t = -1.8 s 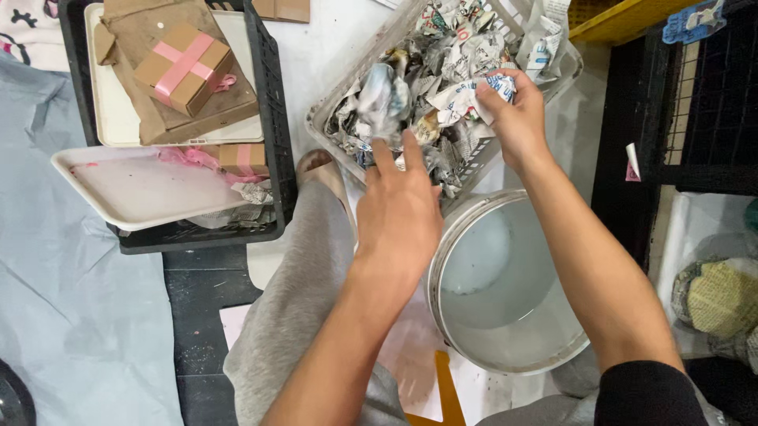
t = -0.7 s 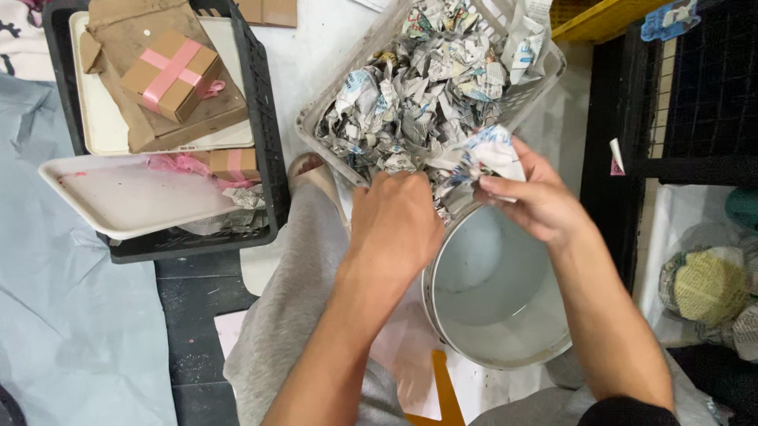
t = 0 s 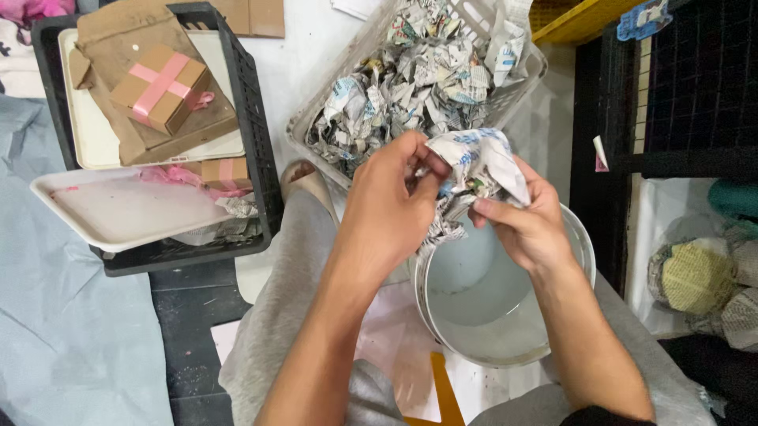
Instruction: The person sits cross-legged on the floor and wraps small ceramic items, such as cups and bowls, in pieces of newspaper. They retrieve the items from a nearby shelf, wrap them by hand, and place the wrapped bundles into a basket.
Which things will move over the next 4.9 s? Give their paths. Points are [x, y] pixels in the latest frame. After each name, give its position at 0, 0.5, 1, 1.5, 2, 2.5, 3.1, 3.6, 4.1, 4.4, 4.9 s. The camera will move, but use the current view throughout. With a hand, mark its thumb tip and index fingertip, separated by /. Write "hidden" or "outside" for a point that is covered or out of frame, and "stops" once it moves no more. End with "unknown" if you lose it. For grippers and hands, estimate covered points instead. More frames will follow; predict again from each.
large newspaper sheet with red masthead: [474, 175] [486, 190] [495, 180] [495, 193] [528, 165] [544, 205] [581, 206] [620, 225] [578, 231] [581, 232] [598, 244]
left hand: [433, 175]/[437, 167] [442, 180]/[461, 181] [434, 170]/[463, 165] [453, 216]/[461, 209] [453, 170]/[442, 149] [460, 211]/[453, 183] [493, 229]/[508, 210] [519, 267]/[519, 230] [537, 270]/[520, 216] [532, 277]/[522, 201] [532, 285]/[518, 251]
right hand: [479, 203]/[482, 161] [480, 201]/[488, 160] [520, 192]/[541, 155] [508, 205]/[547, 162] [487, 219]/[491, 191] [517, 215]/[520, 193] [574, 242]/[559, 223] [612, 253]/[596, 234] [604, 263]/[585, 241] [550, 290]/[538, 260] [547, 295]/[544, 258]

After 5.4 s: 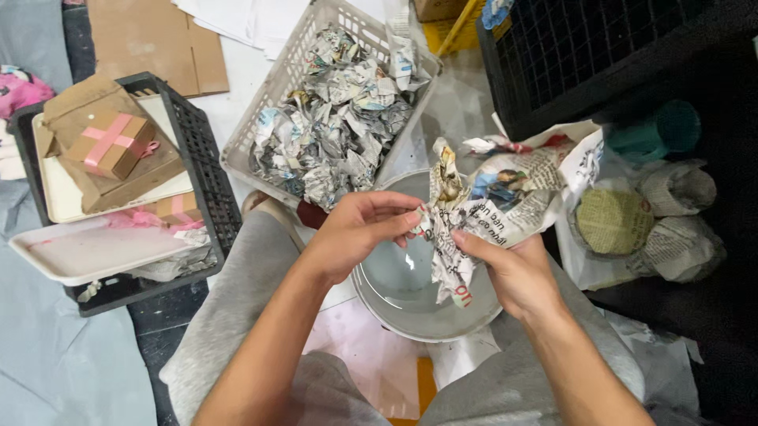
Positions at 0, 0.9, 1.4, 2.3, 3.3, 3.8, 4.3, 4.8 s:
large newspaper sheet with red masthead: [497, 201] [461, 201] [433, 204] [429, 213] [463, 236] [464, 238] [464, 233] [457, 230]
left hand: [414, 221]/[423, 209] [381, 184]/[385, 184] [349, 160]/[349, 161] [354, 164]/[369, 171] [429, 252]/[439, 244] [436, 233]/[438, 220] [430, 215]/[425, 200] [407, 203]/[416, 211]
right hand: [457, 239]/[462, 206] [446, 258]/[442, 222] [450, 285]/[439, 237] [477, 248]/[462, 241] [458, 246]/[458, 208] [453, 239]/[468, 198] [448, 246]/[467, 203] [450, 247]/[466, 198]

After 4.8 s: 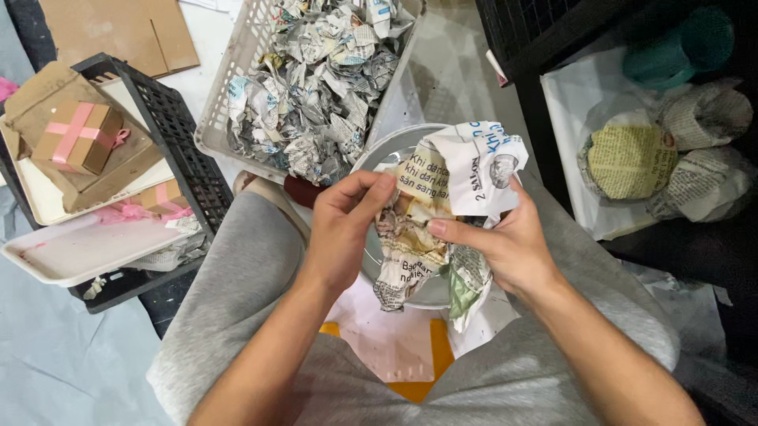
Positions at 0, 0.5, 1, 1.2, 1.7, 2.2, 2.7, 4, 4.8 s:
large newspaper sheet with red masthead: [444, 207] [461, 203] [466, 199] [455, 209] [434, 211] [425, 211] [400, 195] [441, 271] [528, 420]
left hand: [386, 183]/[398, 191] [353, 163]/[360, 164] [451, 292]/[380, 141] [447, 235]/[385, 138] [387, 183]/[387, 171] [384, 179]/[382, 171] [338, 152]/[339, 145] [408, 215]/[413, 191] [550, 417]/[549, 383]
right hand: [437, 227]/[453, 169] [506, 176]/[485, 159] [480, 183]/[473, 163] [465, 203]/[460, 174] [494, 173]/[471, 167] [474, 187]/[460, 182] [464, 188]/[465, 176] [574, 278]/[596, 232] outside

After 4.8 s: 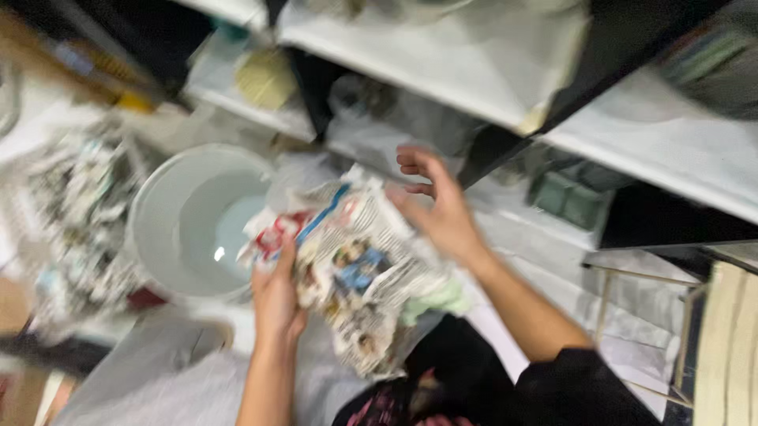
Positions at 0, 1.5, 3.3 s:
large newspaper sheet with red masthead: [355, 263] [342, 286] [346, 251]
ceramic pot with colored stripes: [717, 62] [717, 62] [537, 249]
left hand: [287, 234]/[291, 221] [286, 247]/[289, 242] [322, 315]/[299, 282]
right hand: [388, 190]/[398, 148] [331, 280]/[330, 224] [491, 263]/[574, 182]

